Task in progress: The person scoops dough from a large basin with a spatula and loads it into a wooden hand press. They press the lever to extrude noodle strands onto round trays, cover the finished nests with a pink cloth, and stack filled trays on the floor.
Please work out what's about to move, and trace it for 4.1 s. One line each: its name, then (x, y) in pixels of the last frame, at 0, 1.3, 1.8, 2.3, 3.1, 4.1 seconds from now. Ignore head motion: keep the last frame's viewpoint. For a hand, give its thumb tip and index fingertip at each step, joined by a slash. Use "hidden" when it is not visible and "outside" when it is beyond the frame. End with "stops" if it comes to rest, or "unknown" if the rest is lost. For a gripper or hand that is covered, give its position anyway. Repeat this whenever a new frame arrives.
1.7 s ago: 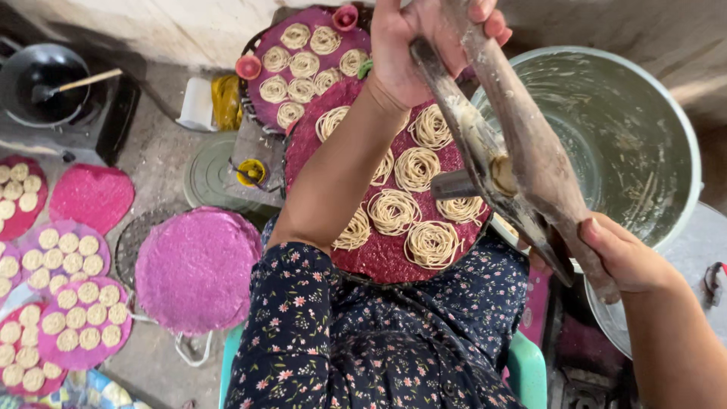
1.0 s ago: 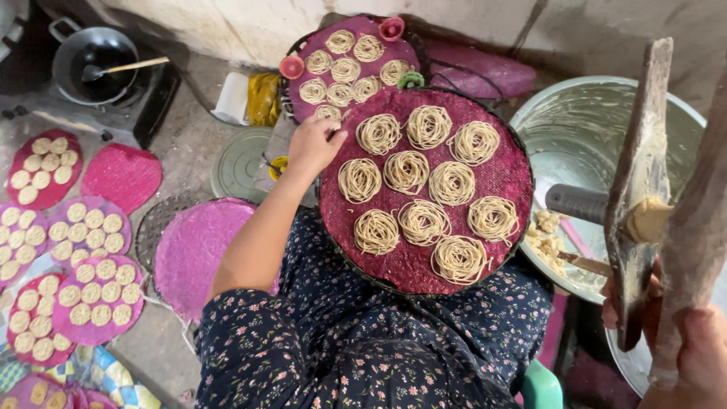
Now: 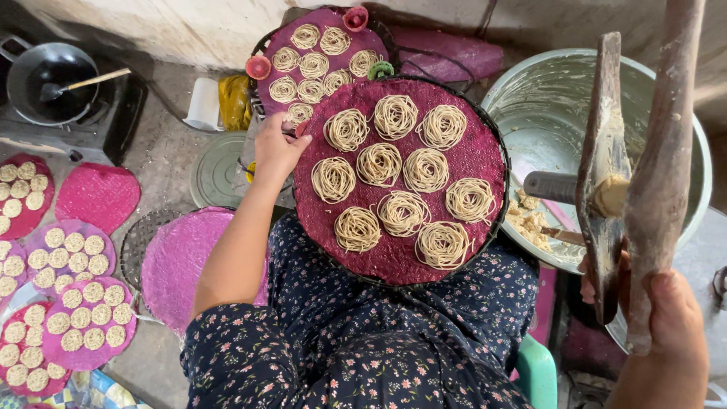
wooden press half with metal barrel: (600, 193) hidden hidden hidden (646, 228) (470, 234)
wooden press half with plunger: (659, 193) hidden hidden hidden (709, 250) (510, 219)
round pink mesh cloth: (195, 269) (195, 269) (204, 268) (124, 241) (385, 136) (398, 180)
left hand: (308, 138)/(289, 119) (269, 286)/(259, 274) (261, 277)/(260, 276) (129, 271)/(111, 261) (472, 165)/(491, 135) (373, 54)/(463, 44)

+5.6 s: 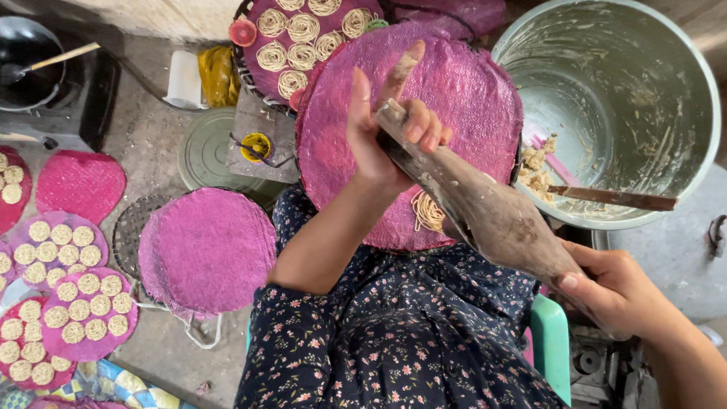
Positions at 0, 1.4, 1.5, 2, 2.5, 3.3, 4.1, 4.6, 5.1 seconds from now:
wooden press half with metal barrel: (463, 222) (489, 184) (470, 188) (407, 179) (406, 200) (383, 212) (399, 207) (418, 183) (415, 170)
wooden press half with plunger: (494, 216) (520, 170) (498, 172) (427, 169) (431, 188) (405, 203) (423, 203) (441, 175) (444, 154)
left hand: (346, 74)/(419, 43) (369, 43)/(440, 45) (345, 31)/(427, 23) (279, 48)/(327, 15) (239, 51)/(297, 10) (198, 91)/(261, 72) (376, 194)/(380, 192) (391, 220)/(391, 212) (418, 184)/(414, 140)
right hand: (561, 279)/(542, 247) (573, 208)/(517, 228) (556, 206)/(505, 230) (482, 194)/(471, 213) (498, 220)/(484, 209) (471, 235)/(466, 203) (482, 242)/(465, 226) (492, 227)/(474, 210) (487, 219)/(464, 205)

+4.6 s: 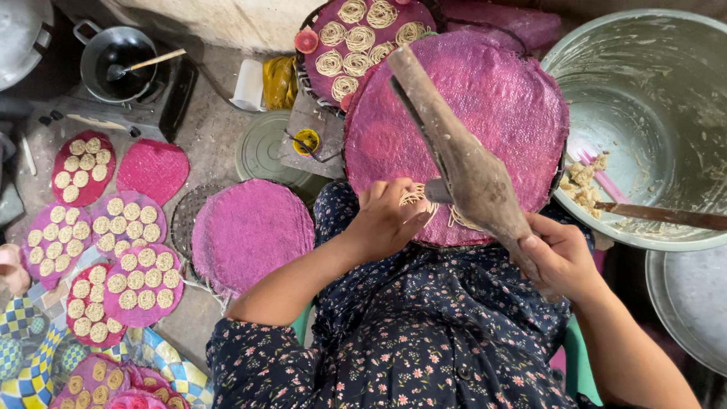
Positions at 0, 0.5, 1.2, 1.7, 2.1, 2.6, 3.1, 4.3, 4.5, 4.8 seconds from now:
wooden press half with metal barrel: (452, 187) (450, 172) (512, 228) (470, 167) (393, 108) (414, 130) (418, 133) (393, 135) (398, 139) (513, 155)
wooden press half with plunger: (477, 182) (481, 160) (581, 219) (641, 221) (514, 181) (483, 206) (488, 206) (472, 209) (464, 214) (504, 229)
long brown wooden spatula: (659, 215) (659, 215) (659, 215) (659, 215) (659, 215) (658, 194) (683, 199) (650, 213) (693, 207) outside
left hand: (422, 219)/(422, 213) (451, 185)/(452, 140) (485, 227)/(478, 216) (487, 194)/(520, 154) (438, 149)/(442, 113) (445, 170)/(455, 136) (450, 176)/(466, 134) (433, 180)/(442, 140) (436, 178)/(445, 145) (508, 176)/(516, 156)
right hand: (524, 238)/(507, 220) (519, 227)/(497, 212) (551, 231)/(593, 181) outside (584, 221)/(590, 230) (583, 218)/(583, 220) (579, 231)/(587, 241) (567, 228)/(576, 226) (611, 231)/(623, 230) (712, 226)/(704, 205)

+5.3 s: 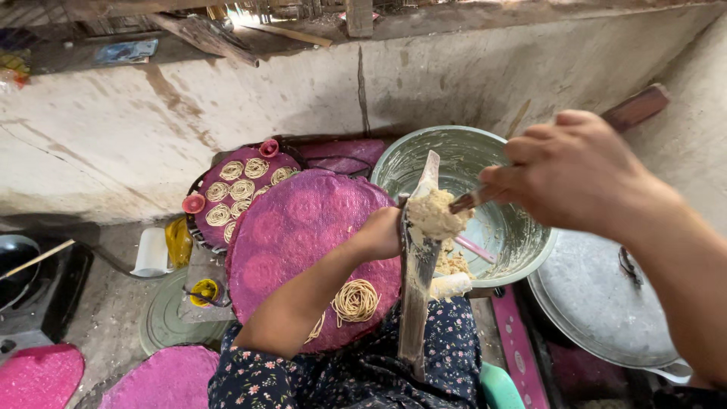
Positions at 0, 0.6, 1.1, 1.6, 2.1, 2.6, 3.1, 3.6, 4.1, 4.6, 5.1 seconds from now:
wooden press half with metal barrel: (420, 233) (422, 225) (419, 228) (405, 208) (420, 231) (405, 214) (413, 222) (419, 194) (419, 194) (420, 200) (386, 190)
wooden press half with plunger: (423, 298) (437, 293) (434, 300) (432, 286) (428, 306) (426, 288) (424, 301) (455, 258) (456, 257) (458, 272) (431, 257)
long brown wooden spatula: (534, 162) (550, 172) (524, 188) (551, 181) (507, 191) (549, 175) (492, 194) (521, 203) (511, 202) (501, 222) (503, 235)
left hand: (419, 234)/(412, 233) (420, 230)/(419, 225) (421, 226)/(421, 224) (414, 205)/(416, 200) (418, 233)/(414, 227) (409, 222)/(414, 218) (417, 226)/(420, 227) (428, 200)/(424, 187) (422, 198)/(419, 181) (427, 203)/(421, 192) (397, 193)/(401, 188)
right hand: (511, 198)/(493, 180) (525, 185)/(532, 173) (495, 207)/(490, 196) (531, 193)/(541, 180) (462, 213)/(465, 207) (525, 192)/(529, 174) (457, 215)/(457, 210) (525, 216)/(532, 203) (515, 215)/(525, 203) (501, 231)/(505, 223) (515, 246)/(517, 235)

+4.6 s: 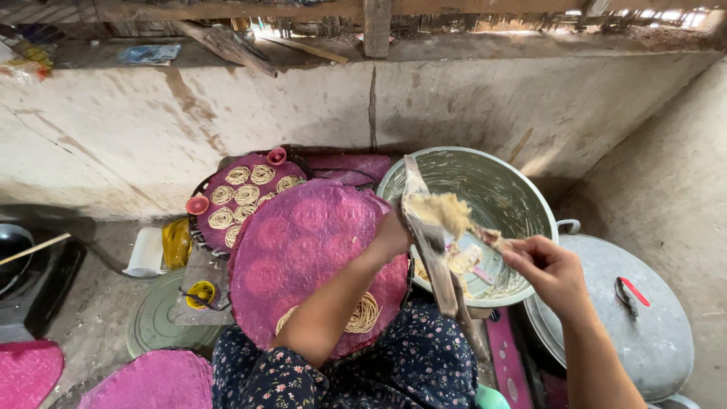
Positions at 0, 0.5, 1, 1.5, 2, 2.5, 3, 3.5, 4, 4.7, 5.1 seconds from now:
wooden press half with metal barrel: (423, 218) (390, 206) (239, 231) (258, 300) (299, 281) (311, 275) (332, 254) (321, 245) (320, 254) (332, 276) (334, 270)
wooden press half with plunger: (457, 293) (430, 277) (358, 278) (393, 249) (314, 256) (339, 247) (352, 216) (353, 227) (344, 237) (353, 259) (354, 253)
long brown wooden spatula: (505, 247) (507, 259) (491, 286) stops
left hand: (429, 222)/(424, 211) (400, 210)/(404, 205) (290, 247)/(285, 213) (283, 304)/(271, 242) (320, 301)/(306, 259) (320, 287)/(305, 247) (179, 191)/(225, 140) (172, 205)/(219, 156) (149, 211)/(195, 159) (273, 223)/(310, 213) (329, 266)/(333, 261)
right hand: (502, 255)/(506, 247) (516, 271)/(518, 260) (456, 253)/(453, 246) (391, 266)/(365, 233) (354, 327)/(330, 253) (405, 307)/(365, 265) (422, 240)/(396, 253) (417, 248)/(410, 249) (410, 268)/(401, 245) (411, 300)/(394, 276) (409, 295)/(395, 272)

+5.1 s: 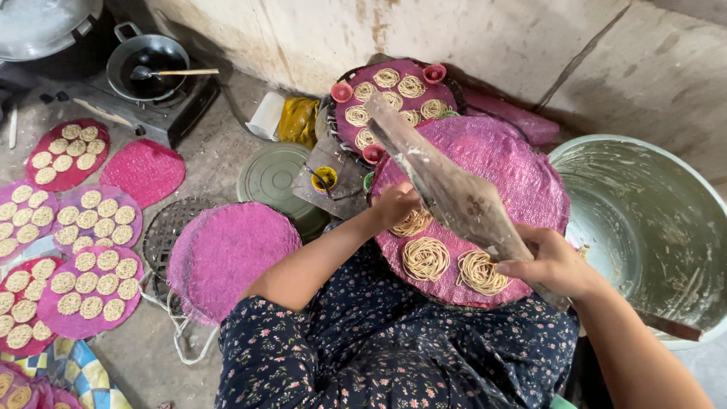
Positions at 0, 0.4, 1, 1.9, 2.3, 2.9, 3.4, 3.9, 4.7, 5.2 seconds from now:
wooden press half with metal barrel: (441, 210) (454, 208) (471, 219) (459, 222) (474, 237) (492, 223) (517, 233) (519, 237) (517, 231) (490, 246)
wooden press half with plunger: (468, 204) (489, 206) (499, 218) (477, 217) (496, 234) (518, 219) (542, 229) (538, 228) (531, 224) (503, 241)
left hand: (427, 202)/(431, 199) (375, 93)/(428, 79) (396, 96)/(445, 83) (358, 88)/(410, 69) (441, 141)/(480, 169) (459, 202)/(457, 194) (457, 78)/(511, 68) (448, 93)/(498, 83) (436, 75)/(493, 66) (422, 100)/(464, 107)
right hand: (505, 271)/(497, 242) (529, 276)/(512, 252) (537, 258)/(528, 264) (511, 275)/(515, 244) (526, 296)/(523, 269) (537, 287)/(538, 261) (573, 279)/(546, 285) (572, 276)/(568, 273) (559, 279)/(571, 256) (526, 288)/(526, 270)

